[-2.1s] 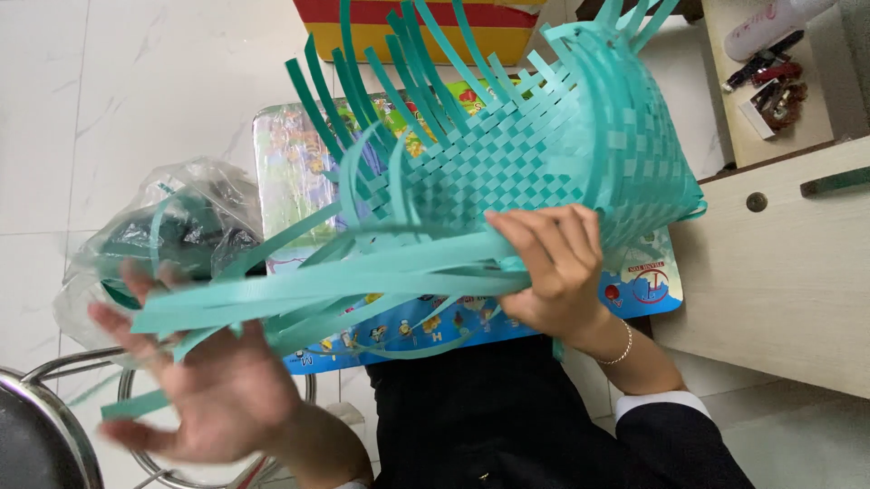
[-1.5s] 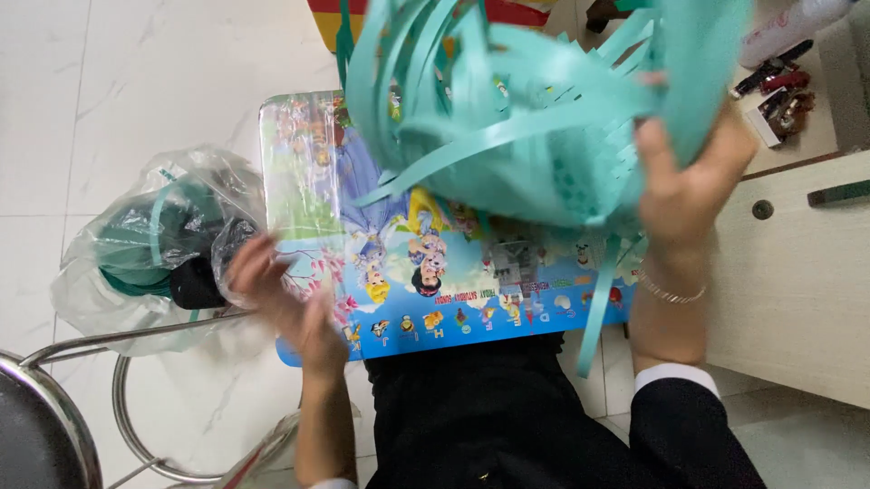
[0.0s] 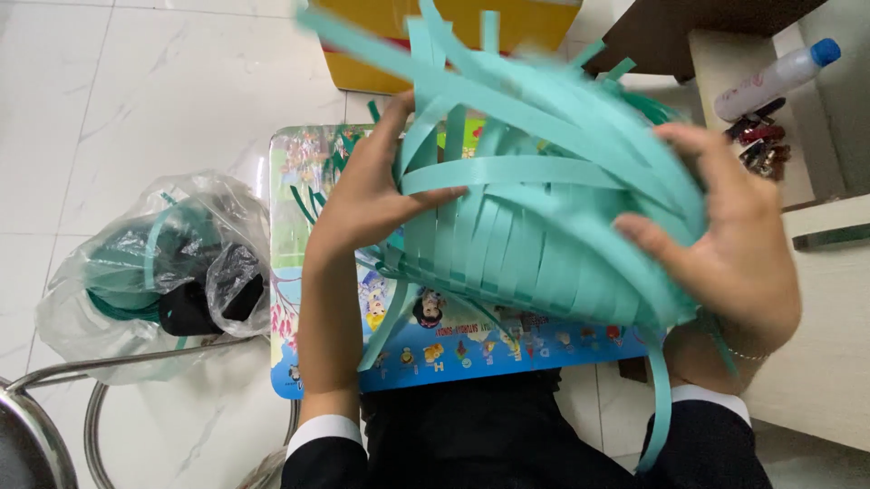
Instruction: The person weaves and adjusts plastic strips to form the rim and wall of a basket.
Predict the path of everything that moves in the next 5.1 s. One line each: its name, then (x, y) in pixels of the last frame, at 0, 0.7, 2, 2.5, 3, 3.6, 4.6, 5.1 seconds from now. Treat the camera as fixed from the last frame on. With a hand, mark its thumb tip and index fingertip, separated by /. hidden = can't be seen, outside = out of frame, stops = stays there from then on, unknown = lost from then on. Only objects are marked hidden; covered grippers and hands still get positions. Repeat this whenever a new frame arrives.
teal woven plastic-strip basket: (537, 211) (546, 208) (466, 225) (478, 210) (477, 206) (481, 211) (485, 217) (493, 212)
left hand: (463, 189)/(432, 88) (451, 204)/(423, 98) (532, 275)/(508, 232) (568, 237)/(554, 213) (570, 262)/(572, 274) (570, 245)/(553, 235) (559, 291)/(565, 271) (562, 300)/(570, 216)
right hand: (617, 222)/(665, 131) (690, 196)/(757, 89) (570, 251)/(570, 220) (573, 186)/(569, 195) (558, 177)/(558, 186) (573, 238)/(560, 214) (533, 316)/(538, 250) (551, 289)/(570, 273)

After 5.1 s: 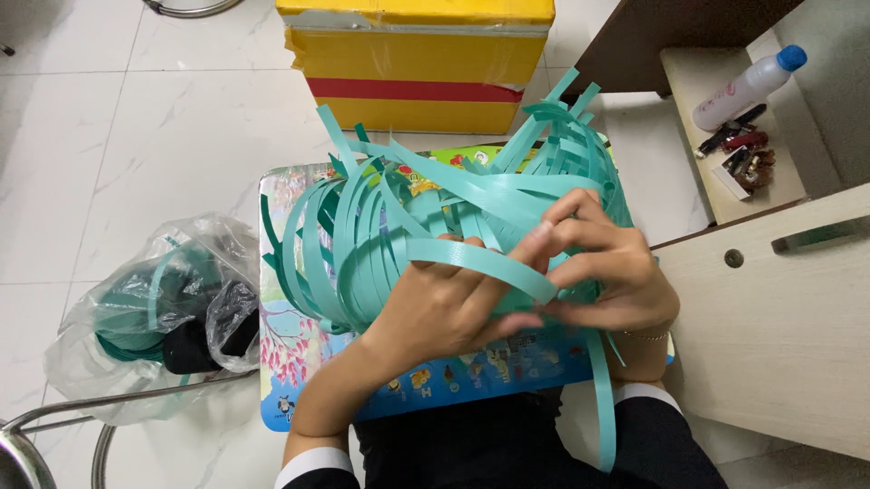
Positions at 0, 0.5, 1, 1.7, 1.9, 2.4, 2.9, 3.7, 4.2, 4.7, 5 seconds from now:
left hand: (543, 321)/(539, 240) (532, 287)/(531, 252) (548, 288)/(562, 250) (508, 264)/(508, 251) (471, 245)/(487, 245) (438, 319)/(444, 309) (525, 256)/(499, 231) (516, 239)/(494, 241) (533, 268)/(506, 262) (536, 287)/(530, 292) (530, 270)/(527, 273)
right hand: (529, 311)/(545, 294) (559, 307)/(613, 245) (587, 271)/(693, 236) (515, 282)/(508, 263) (507, 274)/(499, 248) (530, 238)/(535, 232) (557, 209)/(567, 206) (543, 228)/(543, 220) (549, 220)/(545, 218) (535, 202)/(534, 202) (526, 228)/(519, 225)

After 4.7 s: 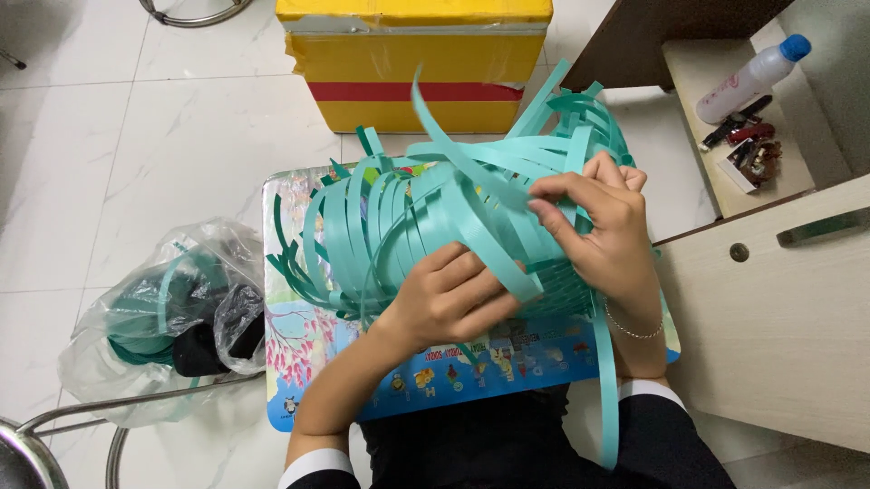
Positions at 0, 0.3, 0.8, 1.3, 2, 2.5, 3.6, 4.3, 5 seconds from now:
teal woven plastic-strip basket: (473, 231) (470, 232) (468, 230) (475, 225) (475, 219) (476, 222) (488, 206) stops
left hand: (533, 283)/(528, 288) (528, 266)/(524, 269) (513, 240)/(495, 250) (510, 244)/(520, 222) (481, 271)/(503, 228) (467, 287)/(496, 247) (504, 233)/(502, 216) (500, 225)/(511, 218) (510, 234)/(503, 227)
right hand: (532, 199)/(531, 198) (523, 224)/(516, 222) (569, 203)/(547, 202) (530, 295)/(511, 282) (496, 260)/(474, 252) (482, 254)/(487, 257) (533, 213)/(524, 220) (552, 204)/(530, 204) (622, 206)/(597, 173)

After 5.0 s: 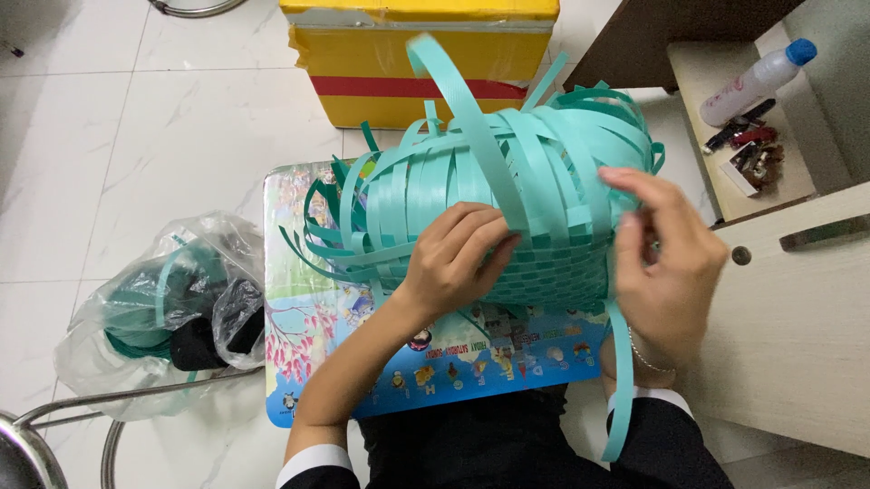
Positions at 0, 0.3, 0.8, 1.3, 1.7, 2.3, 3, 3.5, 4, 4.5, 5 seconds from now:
teal woven plastic-strip basket: (496, 208) (496, 212) (491, 215) (476, 227) (465, 243) (467, 240) (467, 237) (466, 237) (467, 247) (476, 245) (472, 239)
left hand: (518, 236)/(512, 229) (514, 240)/(502, 231) (521, 224)/(485, 204) (505, 202)/(411, 149) (509, 221)/(496, 224) (514, 259)/(511, 241) (505, 261)/(490, 249) (510, 277)/(501, 296) (535, 321)/(484, 325) (503, 258)/(491, 283) (516, 299)/(488, 269)
right hand: (633, 210)/(609, 176) (605, 223)/(599, 200) (640, 191)/(620, 180) (593, 226)/(588, 226) (579, 277)/(542, 256) (580, 272)/(561, 264) (573, 276)/(538, 259) (550, 254)/(543, 243) (565, 294)/(522, 275) (512, 301)/(500, 291) (509, 266)/(513, 259)

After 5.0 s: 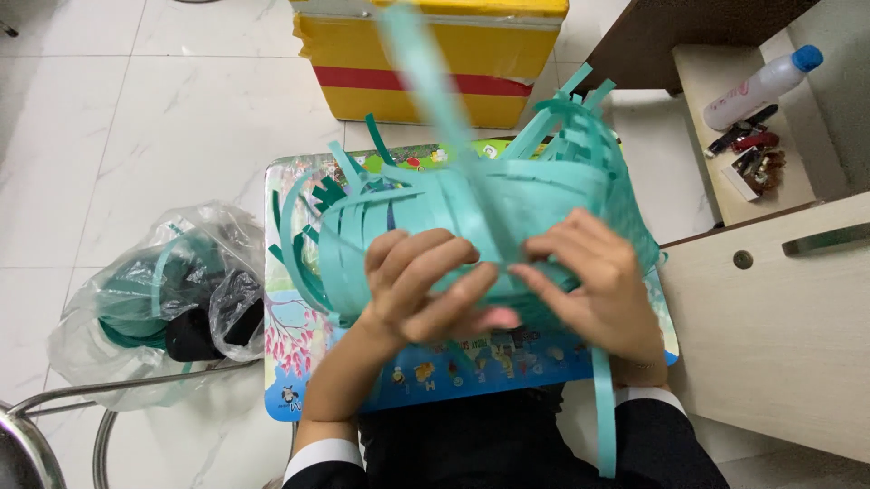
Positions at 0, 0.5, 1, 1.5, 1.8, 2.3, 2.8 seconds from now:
teal woven plastic-strip basket: (478, 238) (500, 220) (505, 212) (508, 212) (507, 211) (507, 207) (501, 209)
left hand: (523, 301)/(495, 270) (520, 221)/(521, 213) (540, 226)/(525, 218) (549, 239)/(546, 246) (543, 245)/(550, 250) (544, 228)/(549, 224) (538, 212)/(517, 203)
right hand: (515, 266)/(519, 259) (574, 205)/(591, 216) (573, 196)/(595, 203) (582, 180)/(607, 183) (581, 178)/(602, 181) (590, 173)/(609, 181) (567, 194)/(584, 200)

